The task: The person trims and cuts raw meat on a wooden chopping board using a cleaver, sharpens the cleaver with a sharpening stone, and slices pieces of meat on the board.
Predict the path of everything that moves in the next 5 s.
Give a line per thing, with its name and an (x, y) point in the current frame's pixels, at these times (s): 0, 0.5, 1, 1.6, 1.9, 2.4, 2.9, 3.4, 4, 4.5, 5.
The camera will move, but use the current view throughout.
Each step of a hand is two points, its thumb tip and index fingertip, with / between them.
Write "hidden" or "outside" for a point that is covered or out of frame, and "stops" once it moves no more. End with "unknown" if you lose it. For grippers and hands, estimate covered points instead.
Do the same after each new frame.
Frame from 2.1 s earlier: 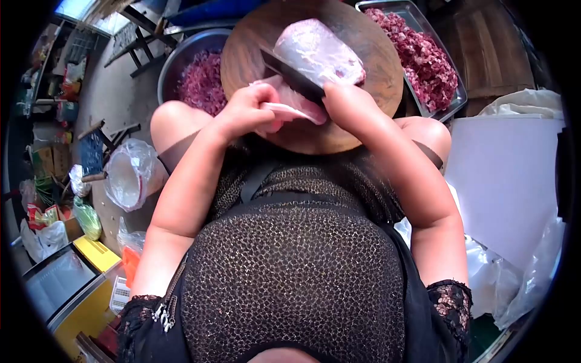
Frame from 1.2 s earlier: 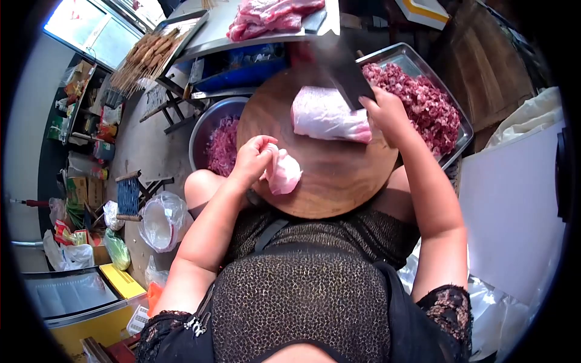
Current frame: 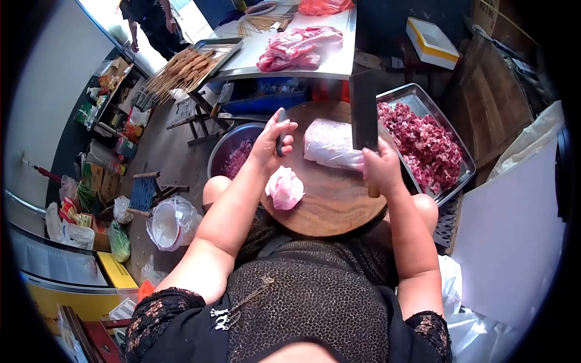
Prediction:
cleaver with wooden handle: (365, 116) (287, 195) (262, 120) (277, 124) (296, 165) (300, 166) (295, 121) (385, 87) (398, 104) (392, 110) (374, 126)
gray sharpening stone: (281, 131) (259, 146) (283, 162) (290, 156) (265, 168) (280, 123) (310, 144) (332, 128) (337, 61) (337, 61) hidden
large chunk of meat with white membrane: (332, 144) (332, 144) (332, 144) (332, 144) (332, 144) (332, 144) (332, 144) (332, 144) (332, 144) (341, 120) (331, 122)
left hand: (282, 122)/(283, 112) (225, 138)/(262, 125) (247, 146)/(295, 139) (253, 139)/(302, 135) (236, 129)/(296, 126) (239, 120)/(289, 109) (270, 124)/(326, 128) (335, 118)/(349, 118) (355, 95)/(366, 80) (325, 119)/(341, 116) (291, 190)/(282, 183)
right hand: (363, 150)/(363, 138) (311, 230)/(310, 215) (293, 173)/(294, 152) (311, 176)/(314, 158) (327, 206)/(328, 219) (330, 206)/(328, 187) (339, 172)/(336, 155) (393, 118)/(389, 128) (403, 124)/(399, 131) (397, 128)/(395, 134) (381, 142)/(380, 147)

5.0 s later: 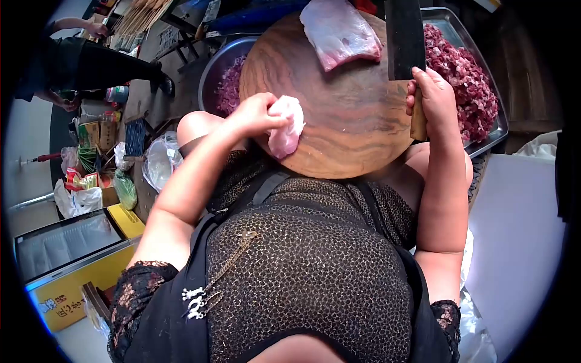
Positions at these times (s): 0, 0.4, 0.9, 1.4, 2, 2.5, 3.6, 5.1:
cleaver with wooden handle: (406, 44) (403, 68) (398, 67) (416, 50) (374, 88) (377, 88) (364, 86) (350, 104)
large chunk of meat with white membrane: (340, 33) (340, 33) (340, 33) (366, 28) (359, 27) stops
flat slab of pale fatty meat: (285, 126) (295, 56) (301, 121) (301, 121) (290, 116) (305, 83) (291, 96) (310, 91)
left hand: (286, 120)/(275, 111) (267, 35)/(264, 31) (317, 60)/(314, 60) (377, 51)/(368, 63) (280, 97)/(282, 79) (285, 101)/(302, 100) (296, 129)/(295, 122) (306, 111)/(301, 119)
right hand: (415, 68)/(412, 75) (410, 94)/(410, 102) (402, 87)/(402, 97) (414, 67)/(414, 77) (393, 119)/(389, 124) (392, 122)/(389, 128) (383, 125)/(380, 130) (368, 133)/(369, 138)

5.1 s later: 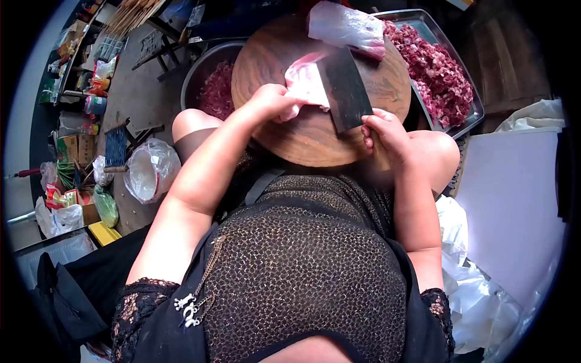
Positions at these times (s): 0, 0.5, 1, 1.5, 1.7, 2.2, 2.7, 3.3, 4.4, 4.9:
cleaver with wooden handle: (345, 93) (371, 87) (371, 86) (370, 84) (376, 73) (358, 86) (313, 67) (289, 45) (309, 54) (337, 91)
flat slab of pale fatty meat: (305, 83) (301, 100) (297, 94) (304, 80) (312, 87) (296, 97) (313, 98) (311, 99) (289, 88) (296, 83)
thin strip of fatty meat: hidden hidden hidden hidden hidden hidden hidden hidden (319, 48) (336, 48)
left hand: (301, 103)/(296, 111) (276, 95)/(264, 92) (295, 64)/(286, 49) (344, 112)/(340, 92) (301, 119)/(300, 99) (242, 120)/(244, 115) (303, 79)/(308, 67) (308, 78)/(309, 67) (330, 98)/(331, 84) (327, 94)/(325, 79)
right hand: (364, 118)/(364, 122) (378, 112)/(379, 119) (378, 112)/(378, 116) (378, 111)/(378, 116) (386, 113)/(386, 120) (375, 116)/(372, 121) (342, 90)/(342, 84) (323, 65)/(326, 70) (340, 80)/(343, 83) (369, 125)/(369, 115)

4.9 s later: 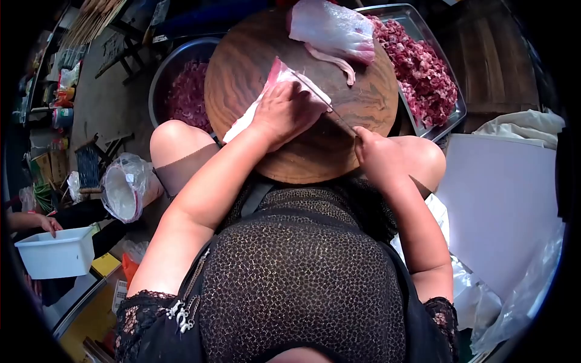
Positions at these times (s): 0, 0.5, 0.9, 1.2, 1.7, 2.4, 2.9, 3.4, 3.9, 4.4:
cleaver with wooden handle: (325, 105) (302, 83) (252, 55) (321, 90) (302, 58) (340, 69) (306, 101) (271, 76) (313, 83) (325, 113)
flat slab of pale fatty meat: (280, 98) (268, 96) (266, 105) (266, 103) (276, 101) (277, 104) (269, 104) (262, 107) (269, 107) (267, 104)
left hand: (314, 110)/(312, 93) (310, 106)/(315, 90) (309, 111)/(310, 91) (305, 115)/(309, 99) (309, 117)/(312, 103) (306, 128)/(310, 114) (310, 114)/(318, 102) (304, 117)/(306, 101) (308, 118)/(302, 111) (310, 111)/(313, 101)
right hand: (359, 143)/(359, 131) (341, 110)/(341, 109) (294, 74)/(298, 78) (359, 118)/(363, 123) (331, 73)/(335, 73) (362, 111)/(365, 110) (343, 131)/(344, 127) (308, 99)/(311, 100) (345, 121)/(348, 114) (358, 143)/(357, 139)

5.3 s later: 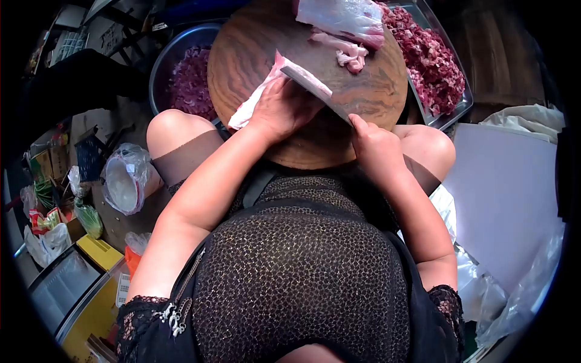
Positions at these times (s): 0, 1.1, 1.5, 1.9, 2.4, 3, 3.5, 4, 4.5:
cleaver with wooden handle: (316, 93) (319, 72) (292, 68) (324, 94) (302, 90) (263, 34) (326, 99) (269, 34) (303, 74)
thin strip of fatty meat: hidden hidden hidden hidden hidden hidden (292, 61) (298, 51) (304, 40)
left hand: (321, 102)/(321, 90) (310, 107)/(315, 96) (313, 109)/(315, 98) (313, 113)/(302, 106) (308, 107)/(317, 91) (307, 110)/(305, 99) (311, 109)/(316, 99) (309, 112)/(308, 97) (291, 103)/(295, 90)
right hand: (356, 132)/(354, 120) (356, 105)/(355, 99) (334, 97)/(333, 95) (357, 129)/(354, 118) (349, 121)/(346, 110) (297, 56)/(302, 54) (359, 132)/(359, 126) (305, 55)/(312, 53) (342, 103)/(341, 103)

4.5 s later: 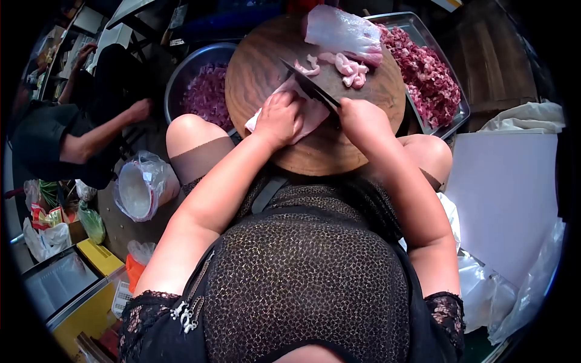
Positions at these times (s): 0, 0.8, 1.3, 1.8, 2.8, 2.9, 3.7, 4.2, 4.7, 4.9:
cleaver with wooden handle: (312, 87) (311, 112) (295, 93) (300, 28) (321, 92) (314, 107) (274, 77) (336, 119) (297, 103) (260, 82)
flat slab of pale fatty meat: (292, 105) (281, 101) (275, 96) (280, 100) (285, 102) (284, 101) (273, 105) (285, 109) (274, 103) (270, 105)
left hand: (301, 114)/(304, 102) (314, 119)/(318, 105) (310, 123)/(316, 102) (310, 119)/(312, 109) (303, 127)/(305, 110) (308, 125)/(308, 108) (303, 123)/(306, 110) (301, 128)/(301, 116) stops
right hand: (346, 113)/(345, 113) (346, 146)/(346, 136) (328, 124)/(331, 125) (310, 45)/(317, 49) (344, 122)/(348, 120) (345, 140)/(347, 135) (313, 104)/(313, 104) (357, 145)/(365, 147) (332, 126)/(332, 125) (301, 106)/(303, 108)

